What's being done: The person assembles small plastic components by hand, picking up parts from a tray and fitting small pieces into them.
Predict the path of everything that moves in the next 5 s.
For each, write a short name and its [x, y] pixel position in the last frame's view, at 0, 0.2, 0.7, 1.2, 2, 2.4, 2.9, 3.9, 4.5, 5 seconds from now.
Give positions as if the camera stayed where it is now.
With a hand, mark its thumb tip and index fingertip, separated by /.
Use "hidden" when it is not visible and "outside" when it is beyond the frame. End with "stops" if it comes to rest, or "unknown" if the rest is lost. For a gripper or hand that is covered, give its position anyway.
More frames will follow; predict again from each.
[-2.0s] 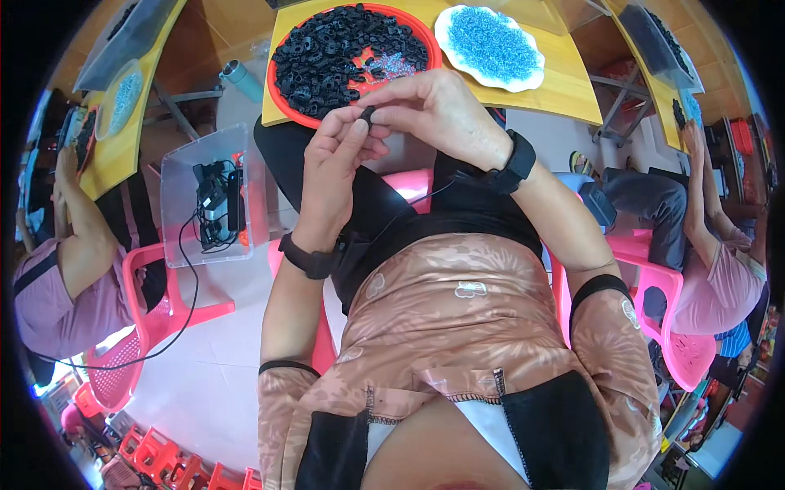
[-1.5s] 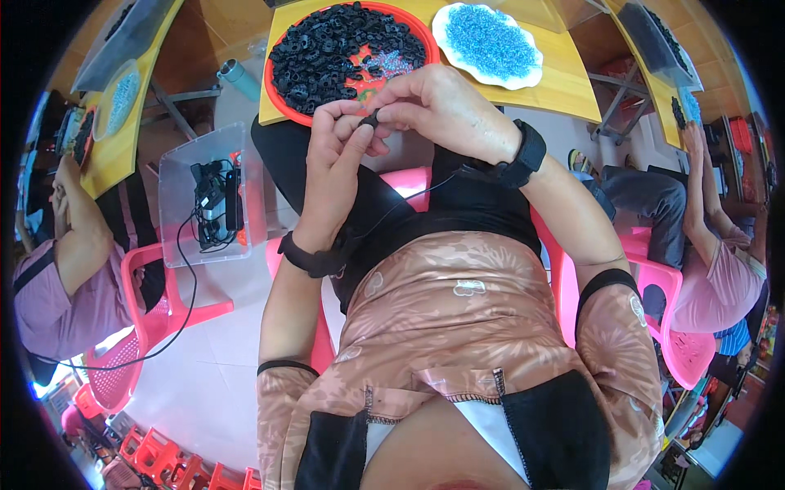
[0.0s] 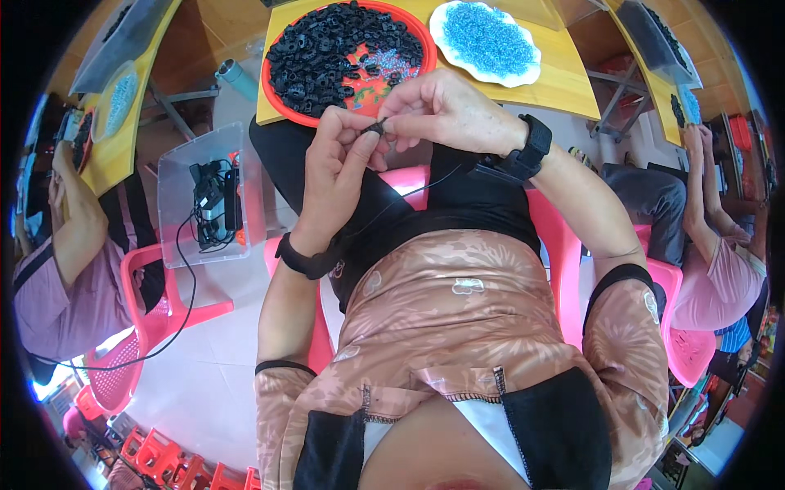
black plastic housing: [374, 129] [368, 126] [359, 121] [348, 114] [353, 118] [345, 116] [363, 121] hidden hidden hidden
left hand: [372, 133]/[370, 129] [367, 131]/[367, 125] [360, 124]/[355, 119] [346, 121]/[342, 116] [342, 114]/[348, 104] [336, 116]/[348, 107] [358, 121]/[376, 127] [298, 112]/[306, 104] [298, 113]/[302, 104] unknown
right hand: [388, 128]/[381, 127] [384, 126]/[381, 128] [380, 119]/[376, 117] [360, 133]/[357, 103] [363, 136]/[355, 102] [355, 132]/[360, 102] [365, 140]/[385, 112] [445, 9]/[462, 5] outside outside

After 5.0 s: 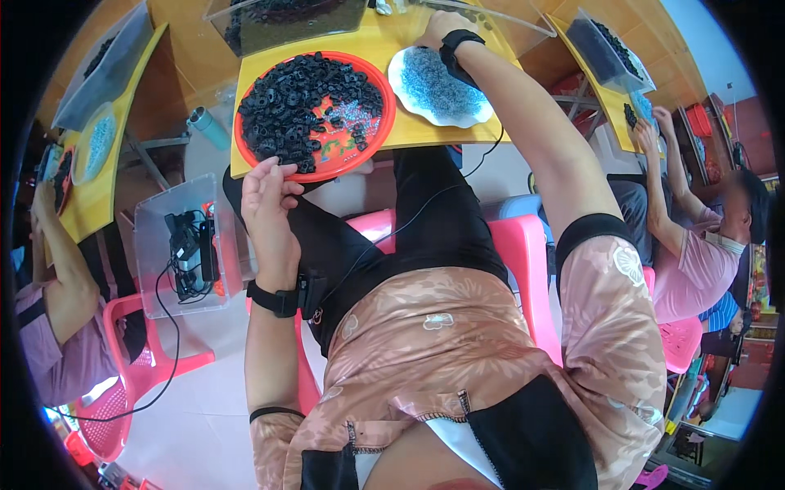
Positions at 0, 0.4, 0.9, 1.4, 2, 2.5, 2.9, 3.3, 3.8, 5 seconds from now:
right hand: [412, 42]/[437, 27] [425, 32]/[446, 32] outside [328, 140]/[326, 130] [309, 174]/[304, 164] [359, 118]/[362, 112] [352, 119]/[355, 108] [348, 119]/[351, 114] [337, 134]/[323, 118] [337, 118]/[337, 118]

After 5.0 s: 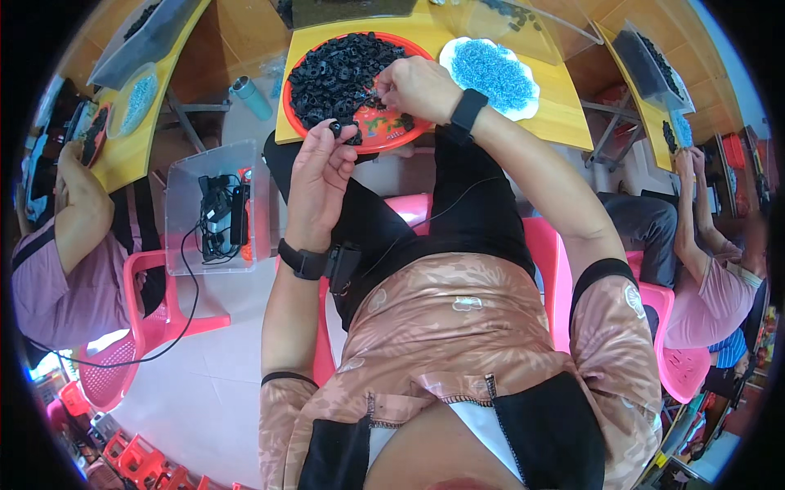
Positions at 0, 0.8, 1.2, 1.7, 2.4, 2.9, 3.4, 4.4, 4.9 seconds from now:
black plastic housing: [335, 129] [349, 129] [354, 131] [355, 132] [371, 144] [364, 142] [364, 139] hidden hidden
small black plastic insert: hidden [368, 108] [366, 113] [364, 128] [380, 139] [373, 137] hidden hidden hidden
left hand: [319, 132]/[330, 122] [336, 132]/[345, 123] [342, 135]/[348, 125] [346, 137]/[352, 127] [367, 147]/[368, 139] [366, 148]/[362, 143] [361, 147]/[357, 140] [325, 134]/[329, 135] [318, 136]/[320, 134]
right hand: [386, 96]/[386, 97] [371, 116]/[362, 103] [376, 119]/[368, 107] [374, 126]/[367, 123] [388, 146]/[379, 148] [380, 147]/[372, 143] [371, 156]/[373, 127] outside [344, 114]/[352, 102]

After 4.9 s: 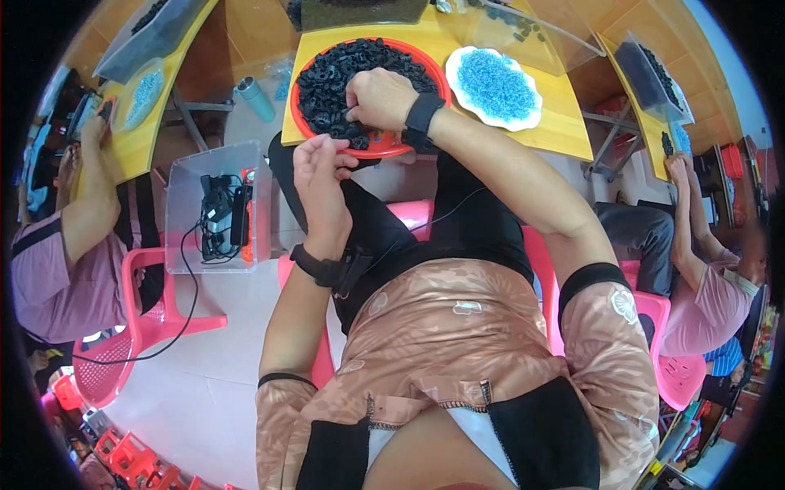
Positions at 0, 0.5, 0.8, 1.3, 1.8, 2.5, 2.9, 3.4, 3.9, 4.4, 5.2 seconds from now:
black plastic housing: hidden [360, 138] [355, 137] [366, 140] [357, 135] [366, 137] [363, 135] [359, 134] [359, 133] [370, 141] [376, 151]
left hand: [324, 140]/[326, 138] [351, 140]/[351, 124] [345, 139]/[349, 129] [353, 141]/[354, 124] [349, 144]/[350, 125] [357, 145]/[360, 130] [352, 146]/[358, 130] [346, 145]/[351, 130] [346, 143]/[352, 127] [362, 146]/[364, 130] [374, 156]/[376, 142]
right hand: [350, 119]/[358, 107] [372, 130]/[363, 124] [416, 95]/[416, 94] [401, 117]/[404, 111] [387, 138]/[391, 135] [387, 135]/[376, 111] [420, 108]/[414, 97] [418, 107]/[416, 106] [408, 113]/[412, 108] [390, 136]/[378, 131] [393, 147]/[390, 118]

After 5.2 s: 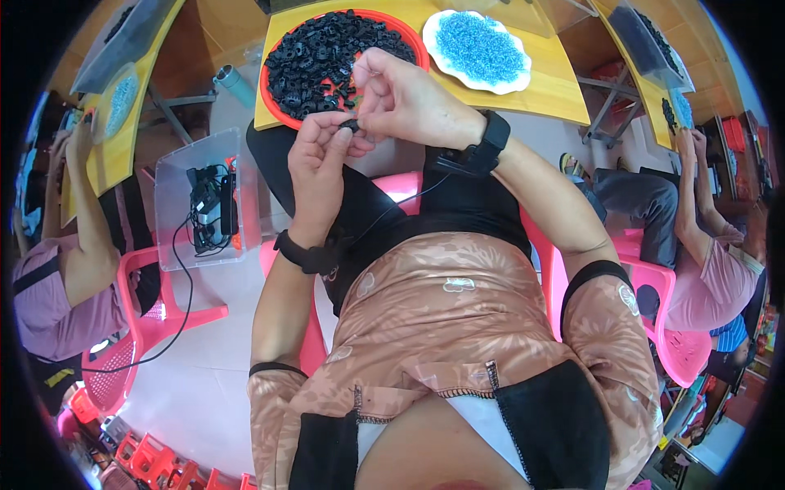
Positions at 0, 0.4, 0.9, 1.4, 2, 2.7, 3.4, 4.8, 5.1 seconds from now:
black plastic housing: [350, 126] [351, 122] [362, 129] [352, 120] [352, 120] [365, 120] hidden hidden hidden
left hand: [348, 131]/[349, 117] [345, 127]/[343, 122] [352, 128]/[354, 122] [344, 122]/[353, 114] [342, 122]/[359, 118] [350, 129]/[368, 127] [234, 470]/[261, 441] [227, 116]/[264, 124] [283, 110]/[304, 120]
right hand: [367, 120]/[361, 90] [365, 135]/[340, 98] [370, 141]/[362, 112] [358, 134]/[370, 107] [355, 138]/[380, 117] [366, 134]/[399, 115] [455, 25]/[464, 9] [378, 67]/[366, 58] [369, 61]/[359, 56]

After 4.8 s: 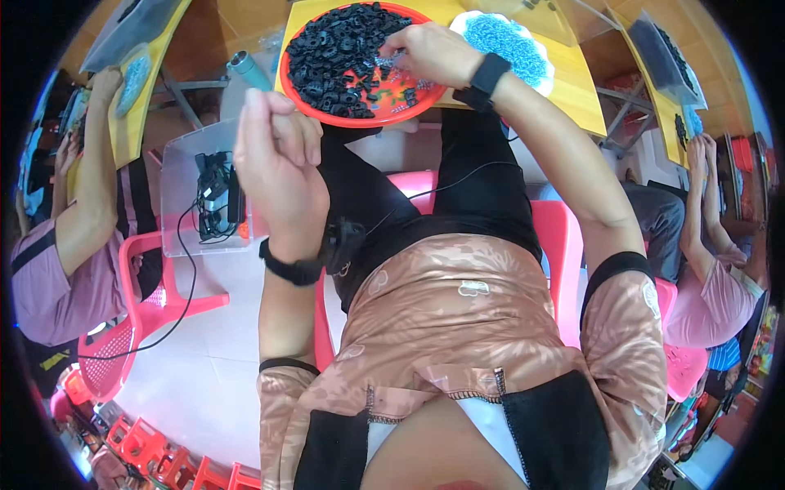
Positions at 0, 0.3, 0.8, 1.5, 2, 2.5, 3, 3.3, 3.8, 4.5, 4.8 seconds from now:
black plastic housing: hidden hidden hidden [349, 96] [347, 102] [360, 101] [366, 99] [364, 100] [346, 96] [363, 99] [368, 105]
small metal spring: hidden hidden hidden hidden hidden [372, 57] [367, 90] hidden hidden hidden hidden
left hand: [249, 101]/[289, 112] [305, 99]/[326, 111] [325, 100]/[336, 105] [339, 99]/[340, 89] [336, 100]/[342, 88] [357, 107]/[355, 89] [361, 111]/[357, 89] [360, 111]/[354, 90] [339, 103]/[339, 85] [357, 107]/[358, 89] [361, 110]/[364, 93]
right hand: [402, 63]/[390, 52] [393, 55]/[383, 49] [358, 66]/[358, 58] [390, 62]/[388, 57] [383, 60]/[390, 51] [380, 52]/[386, 50] [377, 89]/[382, 85] [382, 95]/[377, 88] [410, 70]/[410, 68] [388, 92]/[376, 87] [385, 97]/[367, 88]

